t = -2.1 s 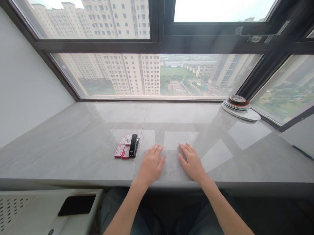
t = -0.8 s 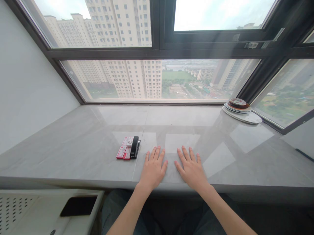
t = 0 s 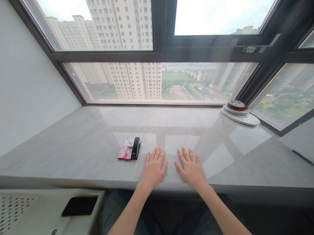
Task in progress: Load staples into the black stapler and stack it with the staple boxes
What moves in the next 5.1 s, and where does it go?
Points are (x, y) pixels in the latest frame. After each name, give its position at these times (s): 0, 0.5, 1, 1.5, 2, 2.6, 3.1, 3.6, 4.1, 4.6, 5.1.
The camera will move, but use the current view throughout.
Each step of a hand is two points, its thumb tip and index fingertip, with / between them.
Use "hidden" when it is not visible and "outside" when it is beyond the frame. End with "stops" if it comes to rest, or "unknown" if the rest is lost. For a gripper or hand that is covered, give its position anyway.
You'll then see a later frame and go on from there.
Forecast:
black stapler: (136, 148) (136, 148) (135, 144) (167, 148) (176, 146) (176, 147) (176, 147) (176, 147) (176, 147) (176, 147) (180, 153)
pink staple box: (129, 154) (129, 154) (129, 154) (129, 154) (129, 154) (144, 157) (177, 161) (172, 161) (180, 160) (176, 164) (175, 165)
left hand: (166, 162)/(167, 151) (166, 163)/(167, 151) (163, 165)/(165, 153) (167, 163)/(167, 153) (166, 160)/(164, 148) (147, 164)/(147, 160) (169, 166)/(171, 154) (168, 166)/(169, 152) (168, 165)/(169, 151) (163, 155)/(163, 153) (166, 161)/(166, 156)

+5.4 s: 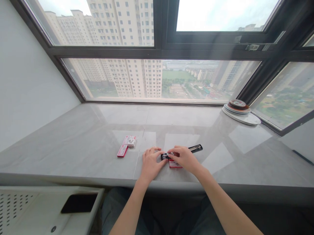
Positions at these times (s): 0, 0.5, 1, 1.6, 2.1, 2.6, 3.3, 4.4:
black stapler: (181, 152) (180, 152) (182, 153) (169, 154) (183, 147) (175, 156) stops
pink staple box: (175, 164) (175, 164) (175, 164) (175, 164) (179, 164) (169, 159) (170, 163) (170, 163)
pink staple box: (122, 151) (122, 151) (122, 151) (122, 151) (122, 151) (122, 151) (137, 158) (169, 162)
left hand: (166, 159)/(166, 154) (166, 159)/(166, 154) (166, 159)/(166, 154) (166, 160)/(165, 154) (171, 171)/(187, 165) (170, 167)/(171, 149) (142, 163)/(139, 150) (127, 146)/(129, 139)
right hand: (170, 155)/(168, 154) (173, 153)/(174, 154) (194, 155)/(192, 156) (171, 156)/(172, 153) (183, 146)/(184, 146) (176, 156)/(175, 154) (181, 153)/(178, 151) (177, 157)/(176, 154)

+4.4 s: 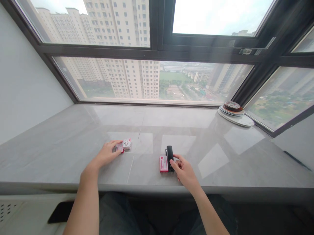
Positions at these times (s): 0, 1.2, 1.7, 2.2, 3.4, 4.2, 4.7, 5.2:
black stapler: (170, 159) (170, 158) (170, 157) (191, 152) (223, 151) stops
pink staple box: (119, 147) (164, 161) (163, 161) (185, 157) (217, 155) stops
small white staple box: (127, 144) (129, 143) (163, 149) (182, 145) (211, 144) stops
left hand: (121, 148)/(123, 141) (130, 140)/(129, 140) (160, 145)/(162, 149) (182, 145)/(177, 143) (155, 161)/(156, 150) unknown
right hand: (173, 160)/(172, 156) (166, 174)/(172, 156) (166, 172)/(166, 158) (189, 166)/(186, 158) (173, 160)/(172, 147) (172, 160)/(172, 148) unknown

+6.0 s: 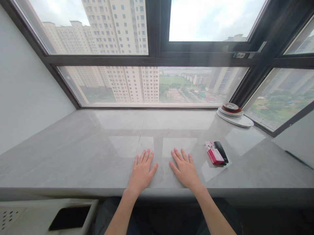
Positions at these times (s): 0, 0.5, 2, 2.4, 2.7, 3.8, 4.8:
black stapler: (221, 152) (221, 152) (219, 152) (169, 154) (174, 154) (180, 158) (162, 157)
pink staple box: (215, 156) (215, 156) (214, 156) (162, 158) (158, 157) (133, 144) (133, 144)
small white staple box: (210, 146) (210, 146) (208, 145) (162, 147) (156, 138) stops
left hand: (156, 164)/(155, 152) (156, 165)/(155, 153) (165, 164)/(161, 152) (158, 157)/(155, 149) (163, 156)/(154, 146) (134, 156)/(132, 152) (166, 175)/(167, 161)

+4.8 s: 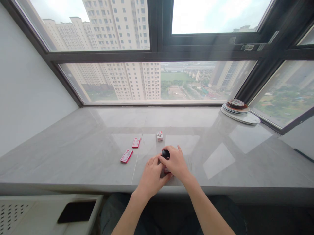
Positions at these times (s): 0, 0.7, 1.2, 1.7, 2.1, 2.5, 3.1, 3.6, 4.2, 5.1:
black stapler: (166, 155) (180, 155) (180, 155) (180, 154) (179, 154) (179, 155) (181, 155) (169, 153) (168, 153) (176, 156)
pink staple box: (167, 170) (171, 168) (175, 167) (165, 168) (163, 169) (173, 168) (173, 168) (173, 168) (141, 160) hidden
pink staple box: (136, 142) (136, 142) (136, 142) (136, 142) (136, 142) (136, 142) (136, 142) (136, 142) (136, 142) (149, 139)
left hand: (170, 174)/(171, 159) (166, 172)/(167, 164) (165, 174)/(165, 163) (165, 174)/(166, 161) (163, 172)/(164, 157) (160, 167)/(158, 167) (169, 166)/(169, 159) (172, 167)/(170, 162) (141, 162)/(137, 162) (161, 147)/(155, 136)
right hand: (163, 156)/(162, 153) (184, 162)/(183, 168) (181, 160)/(180, 160) (164, 156)/(165, 156) (165, 168)/(166, 170) (185, 163)/(187, 169) (196, 153)/(196, 149) (166, 155)/(168, 151) (168, 153)/(168, 150) (175, 151)/(174, 155)

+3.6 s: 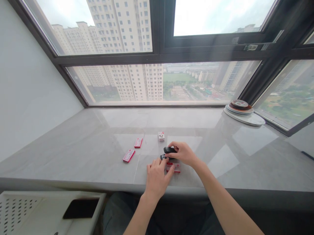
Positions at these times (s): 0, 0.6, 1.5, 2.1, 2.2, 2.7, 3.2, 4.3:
black stapler: (170, 153) (169, 153) (177, 156) (159, 155) (150, 155) (134, 151) stops
pink staple box: (174, 168) (143, 159) hidden hidden hidden hidden (127, 157) (127, 157)
pink staple box: (129, 155) (130, 155) hidden hidden hidden hidden (122, 156) (122, 156)
pink staple box: (138, 142) (138, 142) (150, 139) (147, 146) (140, 147) (133, 146) (126, 145) (126, 145)
small white staple box: (161, 136) (161, 136) (161, 136) (153, 147) (145, 148) (129, 145) stops
left hand: (173, 166)/(171, 162) (142, 161)/(139, 162) (162, 147)/(157, 136) (153, 158)/(155, 149) (145, 158)/(147, 150) (127, 153)/(129, 144) (167, 163)/(166, 151) (168, 164)/(167, 151)
right hand: (167, 155)/(170, 151) (169, 153)/(169, 150) (176, 151)/(175, 155) (158, 154)/(156, 150) (150, 154)/(148, 151) (135, 151)/(135, 146) (177, 160)/(175, 150) unknown

